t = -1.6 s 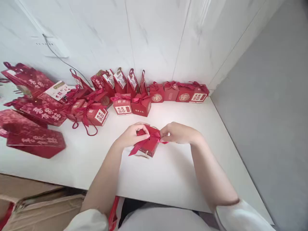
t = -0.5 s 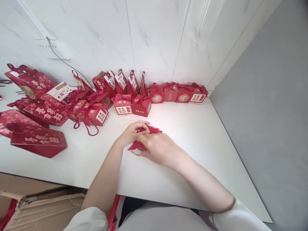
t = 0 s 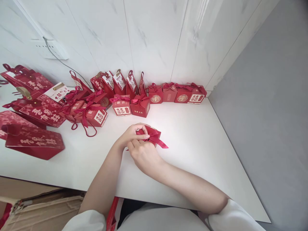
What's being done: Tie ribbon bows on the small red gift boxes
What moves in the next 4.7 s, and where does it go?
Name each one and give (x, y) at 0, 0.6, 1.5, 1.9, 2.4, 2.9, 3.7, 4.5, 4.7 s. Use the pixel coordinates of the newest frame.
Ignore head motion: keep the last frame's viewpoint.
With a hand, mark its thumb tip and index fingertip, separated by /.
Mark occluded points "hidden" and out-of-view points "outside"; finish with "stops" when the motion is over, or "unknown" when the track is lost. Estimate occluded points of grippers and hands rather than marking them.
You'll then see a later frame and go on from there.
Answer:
small red gift box with ribbon bow and gold cord handles: (150, 137) (147, 141) (146, 141) (146, 141) (146, 141) (145, 141) (148, 140) (144, 140) (147, 139)
left hand: (150, 136)/(146, 136) (141, 128)/(141, 128) (144, 133)/(137, 140) (143, 134)/(134, 140) (143, 134)/(133, 141) (141, 129)/(141, 137) (141, 123)/(142, 123) (138, 144)/(135, 147) (145, 152)/(143, 152)
right hand: (139, 149)/(134, 150) (154, 121)/(152, 127) (153, 134)/(159, 139) (154, 134)/(159, 140) (155, 133)/(159, 140) (154, 133)/(156, 140) (162, 118)/(159, 119) (145, 147)/(139, 138) (142, 149)/(141, 145)

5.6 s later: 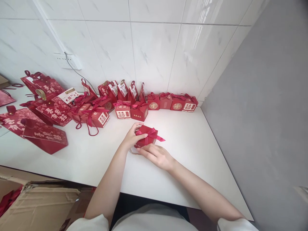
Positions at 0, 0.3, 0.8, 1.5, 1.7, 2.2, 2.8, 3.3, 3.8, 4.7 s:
left hand: (147, 134)/(144, 125) (147, 134)/(144, 125) (147, 140)/(146, 123) (144, 131)/(137, 136) (142, 131)/(135, 137) (141, 131)/(135, 137) (141, 131)/(136, 137) (142, 131)/(138, 138) (141, 126)/(143, 132) (146, 134)/(139, 136)
right hand: (147, 153)/(136, 151) (144, 154)/(135, 153) (148, 135)/(145, 135) (153, 130)/(155, 137) (152, 131)/(152, 137) (152, 131)/(153, 137) (153, 129)/(156, 137) (154, 129)/(156, 134) (137, 143)/(137, 141) (135, 148)/(137, 154)

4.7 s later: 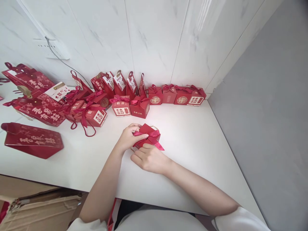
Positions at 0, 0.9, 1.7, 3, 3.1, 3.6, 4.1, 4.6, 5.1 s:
left hand: (148, 135)/(141, 137) (147, 135)/(139, 138) (147, 135)/(139, 138) (147, 134)/(139, 138) (147, 134)/(139, 138) (141, 127)/(143, 134) (146, 137)/(135, 139) stops
right hand: (137, 154)/(139, 159) (138, 147)/(139, 149) (137, 152)/(140, 153) (159, 141)/(165, 146) (159, 141)/(166, 146) (162, 125)/(164, 131) (138, 148)/(140, 146) (141, 147)/(139, 149) (136, 149)/(135, 150)

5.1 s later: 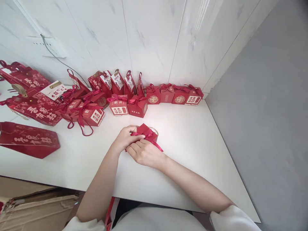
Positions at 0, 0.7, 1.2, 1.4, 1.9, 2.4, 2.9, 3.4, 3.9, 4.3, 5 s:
small red gift box with ribbon bow and gold cord handles: (146, 136) (146, 144) (142, 136) (142, 136) (143, 132) (141, 132) (142, 136) (142, 136) (143, 134) (142, 134) (145, 139)
left hand: (145, 136)/(132, 137) (144, 135)/(142, 140) (134, 125)/(139, 126) (134, 126)/(139, 126) (141, 132)/(133, 136) (140, 132)/(133, 135) (141, 132)/(133, 135) (142, 131)/(135, 135) (139, 130)/(134, 130) (139, 130)/(133, 131) (141, 129)/(138, 136)
right hand: (133, 148)/(132, 150) (153, 125)/(151, 130) (133, 150)/(129, 150) (132, 151)/(129, 152) (136, 145)/(133, 143) (140, 143)/(134, 140) (151, 136)/(155, 141) (153, 135)/(159, 138) (153, 132)/(157, 136) (154, 134)/(160, 137) (149, 124)/(149, 132)

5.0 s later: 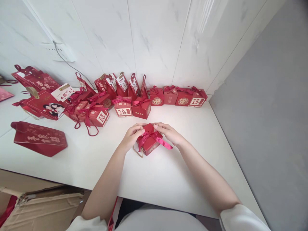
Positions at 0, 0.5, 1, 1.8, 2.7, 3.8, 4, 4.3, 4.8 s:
small red gift box with ribbon bow and gold cord handles: (149, 139) (150, 139) (150, 140) (150, 139) (151, 137) (154, 134) (156, 130) (145, 122) (147, 120)
left hand: (145, 130)/(142, 137) (147, 131)/(143, 136) (147, 129)/(145, 137) (146, 131)/(144, 137) (144, 127)/(144, 129) (150, 150)/(140, 118) unknown
right hand: (154, 125)/(153, 132) (154, 126)/(151, 131) (153, 130)/(154, 137) (154, 131)/(156, 138) (160, 125)/(154, 132) (172, 120)/(160, 122) (173, 123)/(165, 118) (167, 130)/(166, 120) (145, 144)/(139, 136)

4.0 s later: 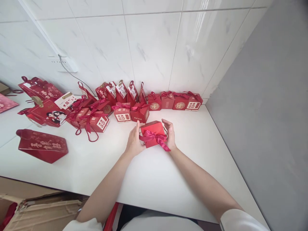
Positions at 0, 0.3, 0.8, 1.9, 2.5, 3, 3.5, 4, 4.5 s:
small red gift box with ribbon bow and gold cord handles: (154, 134) (143, 127) (144, 124) (153, 135) (153, 136) (152, 141) (149, 145) stops
right hand: (170, 127)/(163, 122) (164, 134)/(163, 124) (144, 148)/(137, 140) (161, 126)/(154, 123) (155, 140)/(156, 135) (163, 128)/(157, 126) (161, 136)/(161, 138) (157, 142)/(159, 147) (156, 139)/(161, 143)

